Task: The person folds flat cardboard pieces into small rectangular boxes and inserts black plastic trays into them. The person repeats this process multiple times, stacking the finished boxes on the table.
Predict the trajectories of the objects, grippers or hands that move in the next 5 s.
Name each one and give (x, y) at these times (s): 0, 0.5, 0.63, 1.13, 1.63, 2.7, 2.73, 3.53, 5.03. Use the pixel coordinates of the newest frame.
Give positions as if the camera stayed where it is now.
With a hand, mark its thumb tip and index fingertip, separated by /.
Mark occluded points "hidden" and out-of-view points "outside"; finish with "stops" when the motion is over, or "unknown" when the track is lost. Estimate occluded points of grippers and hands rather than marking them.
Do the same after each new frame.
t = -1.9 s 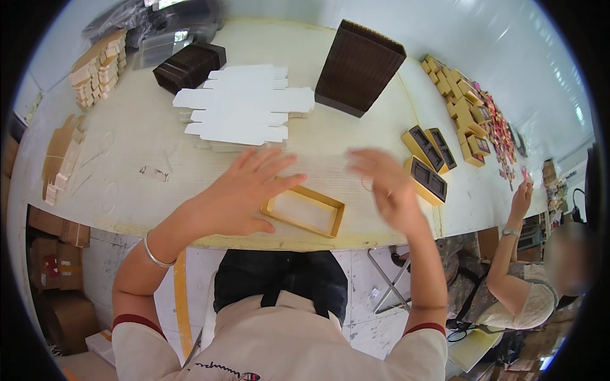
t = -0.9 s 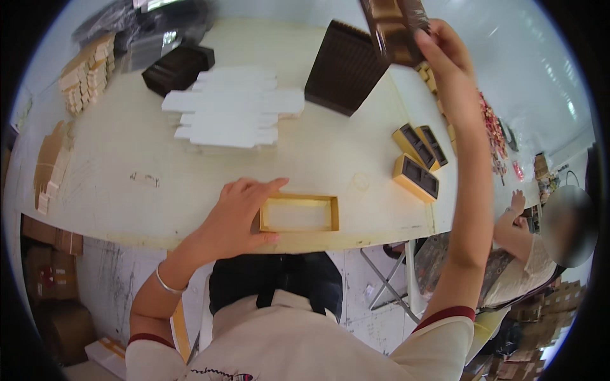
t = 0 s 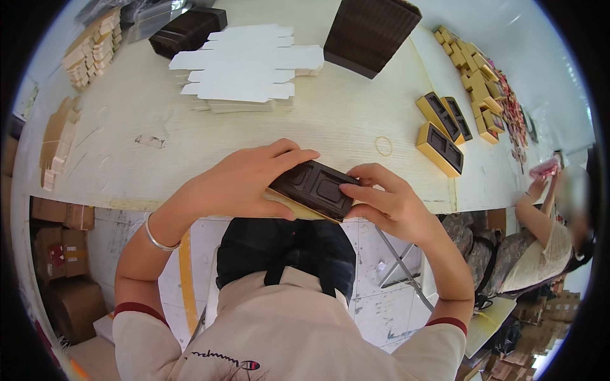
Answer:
gold cardboard box: (307, 198) (300, 196) (298, 197) (300, 195) (281, 188) (435, 122) stops
black plastic tray: (316, 189) (302, 191) (302, 195) (304, 188) (283, 182) (440, 117) stops
gold cardboard box with white inside: hidden hidden hidden hidden hidden (230, 61) (230, 61) (248, 58) (320, 174)
left hand: (285, 214)/(311, 157) (295, 209)/(322, 159) (296, 214)/(321, 168) (301, 204)/(320, 162) (288, 207)/(299, 157) (212, 79)/(223, 71) (198, 49)/(199, 43) (220, 99)/(219, 90) (311, 210)/(320, 197)
right hand: (350, 219)/(342, 191) (344, 206)/(327, 189) (342, 215)/(328, 190) (331, 215)/(322, 191) (307, 227)/(307, 186) (411, 137)/(412, 121) (408, 137)/(408, 121) (412, 141)/(413, 130) (351, 226)/(350, 214)

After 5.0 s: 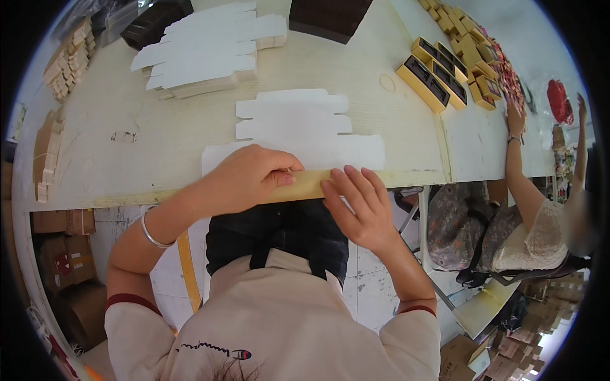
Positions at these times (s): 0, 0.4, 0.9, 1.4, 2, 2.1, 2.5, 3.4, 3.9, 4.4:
gold cardboard box with white inside: (294, 148) (293, 145) (295, 152) (283, 177) (286, 169) (294, 165) (298, 147) (303, 155) (305, 149) (299, 133)
left hand: (286, 186)/(296, 172) (278, 199)/(283, 184) (281, 189)/(288, 157) (271, 141)/(293, 122) (279, 167)/(289, 145) (275, 194)/(274, 163) (299, 180)/(283, 161) (298, 192)/(293, 184) (304, 198)/(304, 178) (295, 181)/(296, 160)
right hand: (332, 201)/(328, 188) (327, 199)/(320, 182) (309, 207)/(310, 154) (325, 210)/(317, 195) (305, 203)/(295, 187) (302, 187)/(299, 178) (323, 159)/(320, 136) (309, 196)/(317, 183) (316, 210)/(306, 189) (307, 185)/(308, 172)

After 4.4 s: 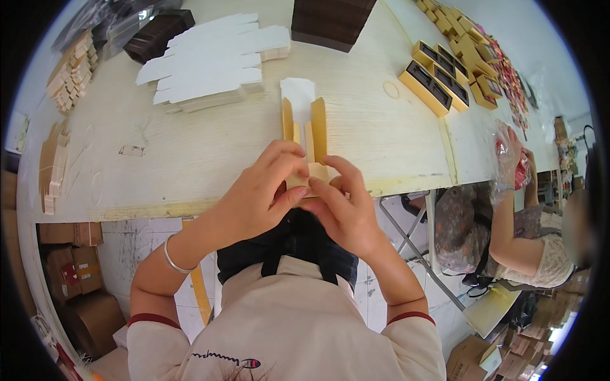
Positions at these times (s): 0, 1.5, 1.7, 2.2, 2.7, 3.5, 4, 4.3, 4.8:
gold cardboard box with white inside: (304, 145) (310, 159) (309, 156) (308, 151) (299, 152) (303, 144) (295, 152) (312, 159) (305, 166)
left hand: (302, 193)/(302, 172) (285, 209)/(294, 191) (291, 200)/(289, 184) (305, 195)/(298, 189) (292, 202)/(302, 174) (298, 187)/(294, 182) (257, 165)/(279, 123) (274, 162)/(276, 129) (282, 181)/(295, 131)
right hand: (313, 196)/(314, 184) (344, 204)/(334, 179) (329, 193)/(331, 184) (337, 211)/(326, 173) (323, 204)/(315, 183) (318, 189)/(316, 182) (349, 174)/(325, 168) (302, 130)/(289, 116) (335, 32)/(328, 8)

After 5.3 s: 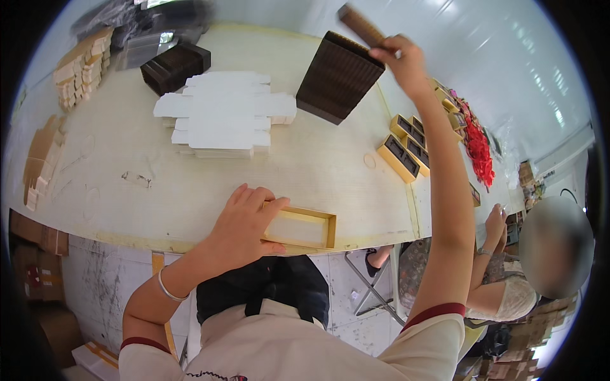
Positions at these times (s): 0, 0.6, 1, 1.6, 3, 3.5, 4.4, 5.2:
gold cardboard box with white inside: (298, 228) (283, 232) (301, 224) (277, 234) (281, 223) (328, 215) (404, 180) (404, 180)
black plastic tray: (364, 28) (330, 225) (303, 219) (280, 224) (283, 217) (332, 210) (406, 181) (406, 181)
gold cardboard box with white inside: hidden hidden hidden hidden (222, 115) (222, 115) (288, 223) (288, 210)
left hand: (282, 251)/(287, 201) (279, 255)/(284, 199) (280, 249)/(282, 201) (252, 243)/(274, 197) (263, 242)/(282, 201) (282, 239)/(289, 186) (269, 273)/(277, 263) (270, 244)/(273, 239)
right hand: (376, 49)/(383, 44) (344, 185)/(345, 194) (338, 218)/(329, 190) (319, 247)/(307, 235) (300, 246)/(292, 222) (349, 232)/(344, 205) (312, 284)/(321, 273) (310, 248)/(309, 242)

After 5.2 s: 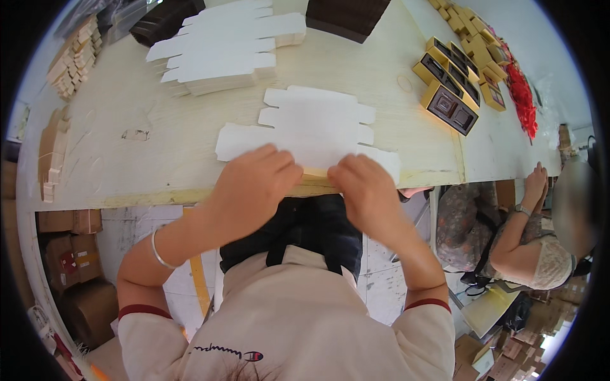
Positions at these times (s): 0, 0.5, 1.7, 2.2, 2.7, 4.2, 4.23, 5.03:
gold cardboard box with white inside: (310, 141) (323, 175) (305, 158) (313, 158) (302, 152) (308, 147) (307, 146) (305, 143)
left hand: (287, 182)/(291, 176) (302, 194)/(298, 168) (290, 177)/(300, 152) (294, 211)/(291, 169) (293, 211)/(284, 187) (297, 204)/(307, 182) (295, 206)/(305, 182) (308, 185)/(302, 180)
right hand: (338, 186)/(336, 179) (324, 230)/(318, 185) (317, 173)/(315, 166) (325, 187)/(319, 178) (321, 210)/(321, 199) (313, 190)/(323, 183) (313, 190)/(321, 182) (323, 193)/(314, 180)

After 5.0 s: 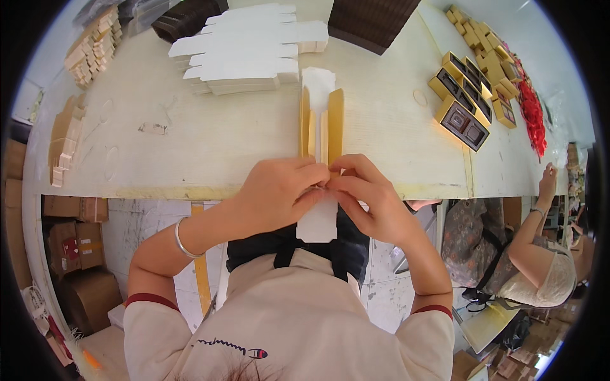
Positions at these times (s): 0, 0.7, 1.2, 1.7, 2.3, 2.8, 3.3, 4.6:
gold cardboard box with white inside: (320, 150) (322, 135) (321, 134) (329, 132) (330, 146) (321, 153) (321, 144) (315, 140)
left hand: (322, 192)/(316, 186) (322, 182)/(319, 157) (315, 173)/(320, 140) (309, 179)/(306, 176) (310, 190)/(320, 169) (299, 202)/(305, 179) (316, 183)/(322, 176) (312, 178)/(312, 144)
right hand: (336, 200)/(327, 188) (338, 172)/(349, 150) (334, 181)/(329, 163) (327, 189)/(330, 181) (330, 198)/(336, 185) (340, 196)/(343, 184) (334, 190)/(339, 182) (330, 183)/(326, 163)

